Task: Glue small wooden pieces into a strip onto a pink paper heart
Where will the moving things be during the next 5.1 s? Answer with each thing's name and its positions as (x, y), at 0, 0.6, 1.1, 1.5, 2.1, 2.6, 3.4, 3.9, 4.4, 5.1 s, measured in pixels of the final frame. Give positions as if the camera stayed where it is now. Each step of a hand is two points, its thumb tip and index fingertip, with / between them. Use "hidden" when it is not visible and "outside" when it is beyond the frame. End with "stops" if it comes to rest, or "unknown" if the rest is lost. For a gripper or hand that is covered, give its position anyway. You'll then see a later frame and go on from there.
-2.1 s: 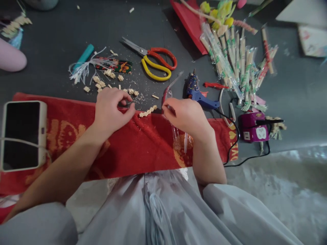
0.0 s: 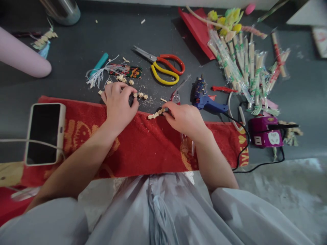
small wooden piece: (135, 95) (145, 102) hidden hidden hidden hidden hidden hidden hidden hidden
left hand: (133, 101)/(136, 94) (142, 102)/(146, 100) (148, 116)/(152, 104) (149, 115)/(152, 113) (152, 117)/(154, 112) (150, 117)/(149, 116) (150, 116)/(148, 116) (151, 116)/(149, 116) (151, 116)/(150, 115) (147, 108)/(151, 107)
right hand: (167, 113)/(164, 109) (163, 110)/(158, 105) (157, 113)/(149, 111) (158, 113)/(152, 115) (169, 111)/(164, 111) (168, 115)/(164, 117) (170, 113)/(164, 116) (170, 113)/(165, 115) (169, 114)/(165, 112) (168, 112)/(165, 111)

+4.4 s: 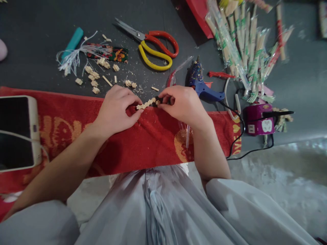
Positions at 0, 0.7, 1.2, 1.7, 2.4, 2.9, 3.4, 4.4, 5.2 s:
strip of glued wooden pieces: (146, 104) (146, 99) stops
left hand: (141, 108)/(140, 107) (136, 99)/(141, 98) (136, 101)/(141, 97) (136, 102)/(139, 99) stops
right hand: (161, 105)/(157, 103) (161, 103)/(157, 102) (161, 103)/(157, 101) (161, 102)/(157, 100) (162, 101)/(158, 99) (163, 102)/(158, 100) (161, 102)/(158, 99) (158, 110)/(140, 103) (158, 111)/(142, 103)

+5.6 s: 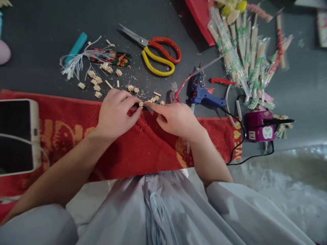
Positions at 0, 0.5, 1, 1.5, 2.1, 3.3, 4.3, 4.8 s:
strip of glued wooden pieces: (150, 101) (148, 102) (149, 102) (149, 102) (150, 103) (147, 102) (146, 106) (147, 108)
left hand: (139, 105)/(141, 103) (139, 105)/(141, 103) (139, 104)/(141, 104) (139, 104)/(141, 104) (138, 104)/(141, 104) (137, 103)/(139, 101) (147, 110)/(145, 104) (149, 111)/(148, 105)
right hand: (161, 114)/(145, 103) (164, 111)/(149, 100) (168, 108)/(155, 96) (171, 108)/(160, 101) (166, 106)/(162, 107) (158, 102)/(154, 98) (152, 107)/(149, 105) (153, 108)/(149, 107)

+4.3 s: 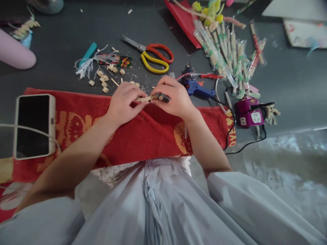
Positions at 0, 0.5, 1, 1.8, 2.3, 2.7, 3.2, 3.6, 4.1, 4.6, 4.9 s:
left hand: (147, 101)/(146, 98) (149, 102)/(148, 99) (147, 101)/(145, 97) (145, 105)/(146, 102) (143, 106)/(143, 103) (141, 105)/(142, 104) (142, 103)/(143, 104) (142, 103)/(143, 103) (140, 102)/(143, 103) (138, 98)/(143, 96) (137, 100)/(145, 95)
right hand: (152, 99)/(149, 97) (153, 100)/(149, 99) (151, 99)/(149, 97) (157, 102)/(153, 105) (159, 101)/(155, 105) (161, 99)/(153, 103) (162, 99)/(154, 101) (161, 100)/(155, 102) (160, 100)/(156, 104) (153, 109)/(153, 110) (151, 113)/(153, 113)

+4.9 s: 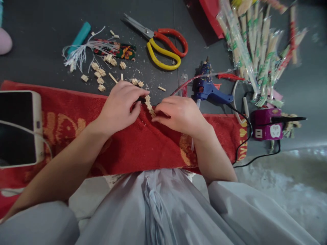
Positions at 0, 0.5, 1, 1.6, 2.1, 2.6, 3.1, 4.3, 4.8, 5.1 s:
strip of glued wooden pieces: (150, 107) (150, 108) (153, 107) (152, 108) (154, 106) (154, 104) (155, 103) (155, 103) (153, 107) (152, 110)
left hand: (139, 101)/(149, 96) (138, 103)/(151, 97) (140, 105)/(154, 97) (136, 99)/(148, 96) (146, 105)/(145, 105) (147, 113)/(145, 113) (147, 113)/(146, 118) (146, 114)/(145, 118) (148, 101)/(148, 99) (157, 110)/(147, 106)
right hand: (154, 116)/(156, 117) (153, 118)/(157, 117) (153, 118)/(158, 118) (161, 103)/(152, 100) (165, 100)/(159, 98) (172, 95)/(160, 94) (172, 98)/(157, 97) (163, 101)/(158, 99) (162, 96)/(153, 98) (157, 99)/(141, 95)

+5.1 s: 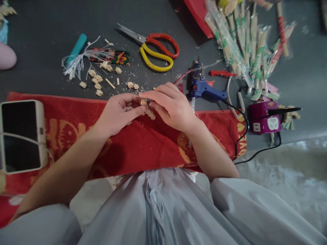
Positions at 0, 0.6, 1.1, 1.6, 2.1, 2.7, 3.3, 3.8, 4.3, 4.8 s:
strip of glued wooden pieces: (148, 111) (149, 99) stops
left hand: (153, 110)/(143, 107) (149, 103)/(136, 103) (149, 101)/(139, 111) (151, 103)/(140, 113) (154, 102)/(142, 114) (153, 102)/(142, 113) (143, 96)/(143, 112) (145, 97)/(143, 112) (149, 100)/(144, 113) (149, 100)/(143, 112)
right hand: (152, 100)/(138, 98) (150, 101)/(145, 97) (153, 99)/(145, 97) (151, 99)/(147, 95) (151, 99)/(149, 93) (153, 97)/(149, 93) (154, 98)/(148, 93) (152, 98)/(148, 94) (149, 99)/(146, 96) (151, 98)/(146, 96)

